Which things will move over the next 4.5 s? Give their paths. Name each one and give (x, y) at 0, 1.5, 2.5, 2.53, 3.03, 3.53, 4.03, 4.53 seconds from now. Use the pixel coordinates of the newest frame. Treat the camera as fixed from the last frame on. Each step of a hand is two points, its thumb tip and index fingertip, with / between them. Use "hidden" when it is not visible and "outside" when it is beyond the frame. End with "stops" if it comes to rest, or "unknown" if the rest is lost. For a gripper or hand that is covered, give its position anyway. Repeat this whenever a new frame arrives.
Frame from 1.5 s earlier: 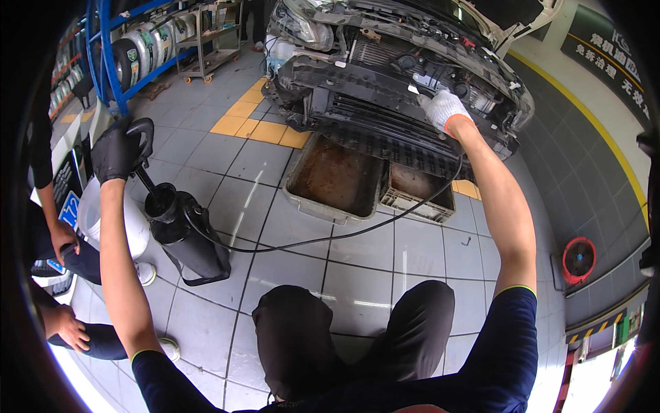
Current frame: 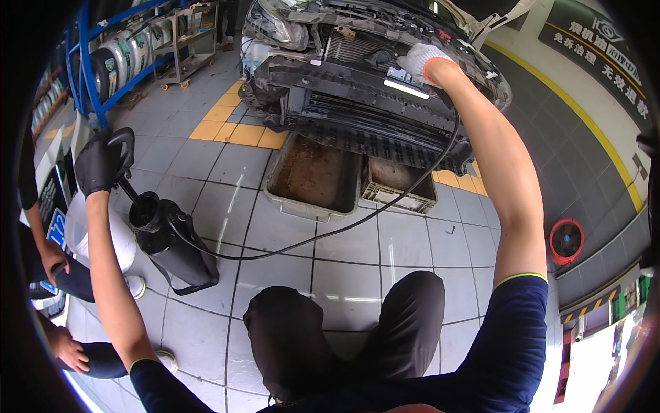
black spray wand with hose: (406, 61) (434, 94) (458, 117) (457, 116) (449, 93) (438, 77) (447, 74) (439, 107)
left hand: (111, 144)/(109, 131) (111, 146)/(109, 130) (109, 146)/(107, 133) (109, 146)/(107, 132) (108, 140)/(106, 127) (92, 138)/(87, 121) (109, 142)/(104, 130) (108, 136)/(107, 128)
right hand: (401, 63)/(413, 66) (426, 94)/(442, 100) (456, 118)/(467, 127) (455, 116)/(466, 128) (444, 93)/(453, 103) (449, 90)/(447, 87) (452, 82)/(452, 81) (437, 104)/(441, 122)

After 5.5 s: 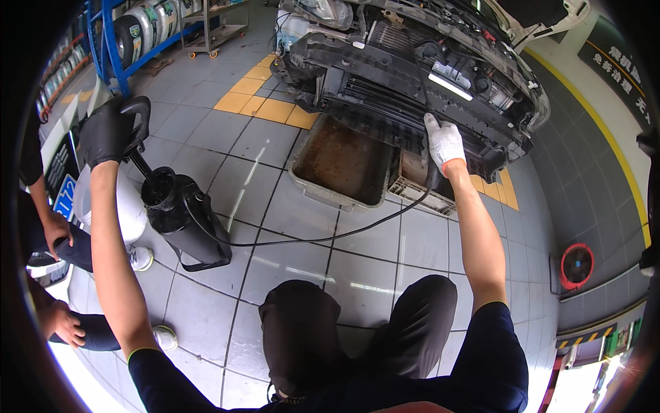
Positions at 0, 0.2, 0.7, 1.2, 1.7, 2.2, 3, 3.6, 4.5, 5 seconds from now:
black spray wand with hose: (428, 115) (427, 116) (421, 119) (430, 127) (453, 131) (436, 111) (419, 92) (419, 93) (447, 120) (462, 121)
right hand: (427, 115)/(435, 131) (425, 117)/(431, 135) (419, 121)/(432, 131) (427, 128)/(440, 138) (449, 133)/(461, 146) (433, 112)/(440, 133) (414, 95)/(429, 103) (416, 94)/(432, 103) (443, 121)/(456, 135) (460, 124)/(470, 137)

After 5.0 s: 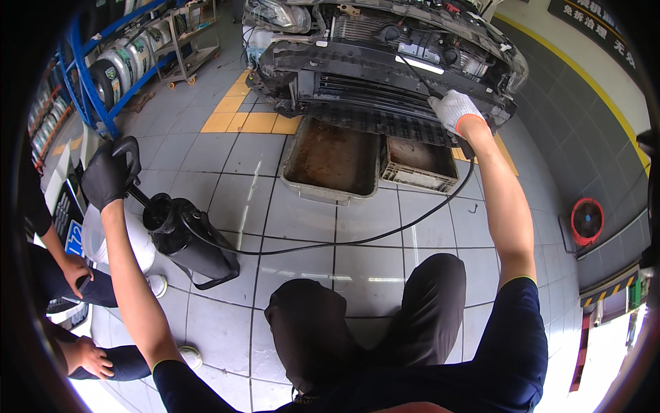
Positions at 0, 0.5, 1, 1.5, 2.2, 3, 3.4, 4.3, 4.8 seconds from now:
black pump sprayer tank: (190, 240) (191, 239) (190, 235) (189, 237) (193, 242) (193, 241) (194, 240) (221, 259) (222, 257)
black spray wand with hose: (433, 94) (430, 86) (434, 87) (447, 90) (448, 101) (437, 125) (417, 180) (451, 181) (429, 187)
left hand: (115, 153)/(111, 140) (108, 147)/(106, 138) (92, 148)/(86, 136) (109, 162)/(104, 146) (108, 156)/(102, 149) (108, 148)/(103, 142) (108, 149)/(102, 142) (99, 151)/(94, 153) (87, 146)/(75, 143)
right hand: (431, 98)/(445, 109) (427, 89)/(443, 99) (430, 87)/(447, 102) (443, 90)/(458, 103) (447, 100)/(452, 119) (443, 127)/(436, 145) (424, 185)/(422, 197) (459, 184)/(443, 189) (434, 193)/(417, 194)

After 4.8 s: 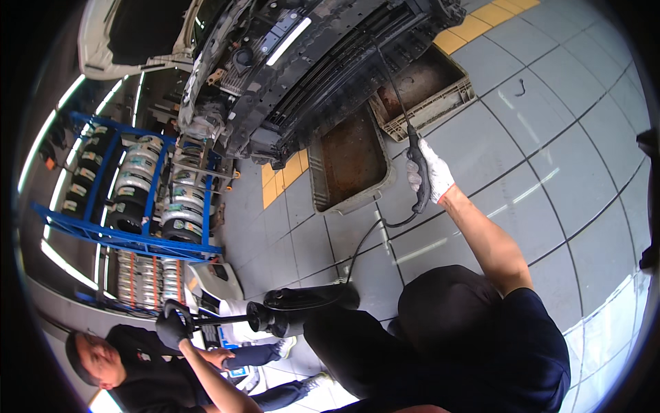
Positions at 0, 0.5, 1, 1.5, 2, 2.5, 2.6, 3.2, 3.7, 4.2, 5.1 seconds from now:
black pump sprayer tank: (294, 308) (260, 311) (251, 315) (291, 315) (293, 312) (280, 312) (277, 314) (244, 315) (240, 316) (241, 318) (243, 322)
black spray wand with hose: (412, 135) (400, 121) (396, 115) (387, 122) (396, 116) (406, 101) (407, 96) (404, 97) (380, 104) (348, 99) (389, 117)
left hand: (169, 309)/(166, 310) (173, 305)/(171, 318) (172, 300)/(162, 313) (187, 312)/(188, 321) (225, 314)/(224, 317) (199, 311)/(198, 316) (206, 310)/(204, 316) (195, 304)/(191, 315) (192, 306)/(186, 315) (189, 307)/(187, 317) (179, 306)/(176, 314)
right hand: (423, 138)/(406, 155) (402, 126)/(393, 144) (396, 118)/(389, 134) (390, 124)/(386, 139) (403, 117)/(396, 133) (408, 104)/(402, 122) (407, 101)/(402, 118) (401, 98)/(395, 117) (384, 101)/(378, 111) (346, 98)/(350, 109) (386, 119)/(377, 130)

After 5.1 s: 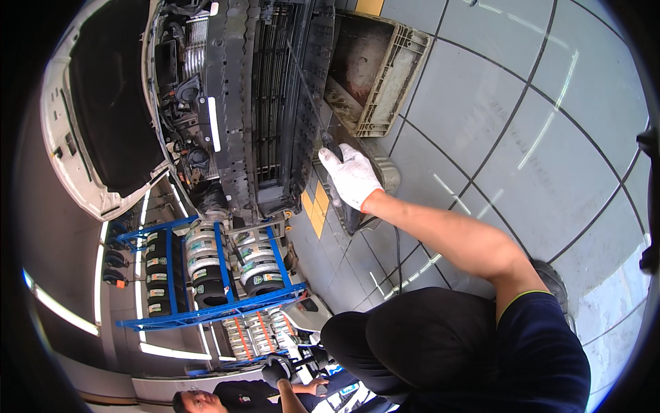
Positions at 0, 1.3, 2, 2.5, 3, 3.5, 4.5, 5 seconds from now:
black spray wand with hose: (329, 142) (318, 120) (322, 116) (321, 110) (323, 113) (322, 122) (318, 153) (326, 141)
right hand: (322, 151)/(328, 161) (312, 128)/(321, 138) (314, 121)/(328, 125) (317, 113)/(324, 129) (319, 121)/(328, 141) (316, 126)/(332, 144) (315, 152)/(324, 173) (325, 140)/(327, 164)

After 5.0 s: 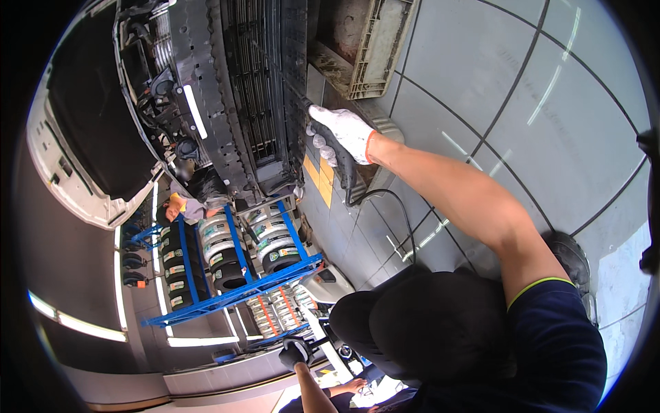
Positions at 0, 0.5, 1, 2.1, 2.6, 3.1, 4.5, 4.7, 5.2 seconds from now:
black spray wand with hose: (311, 108) (315, 116) (309, 137) (319, 152) (303, 116) (296, 132) (297, 168) (298, 173) (304, 191)
right hand: (310, 107)/(316, 134) (318, 116)/(323, 140) (304, 144)/(325, 151) (313, 166)/(338, 171) (301, 121)/(313, 142) (291, 139)/(302, 153) (289, 174)/(308, 182) (290, 180)/(308, 186) (299, 200)/(316, 206)

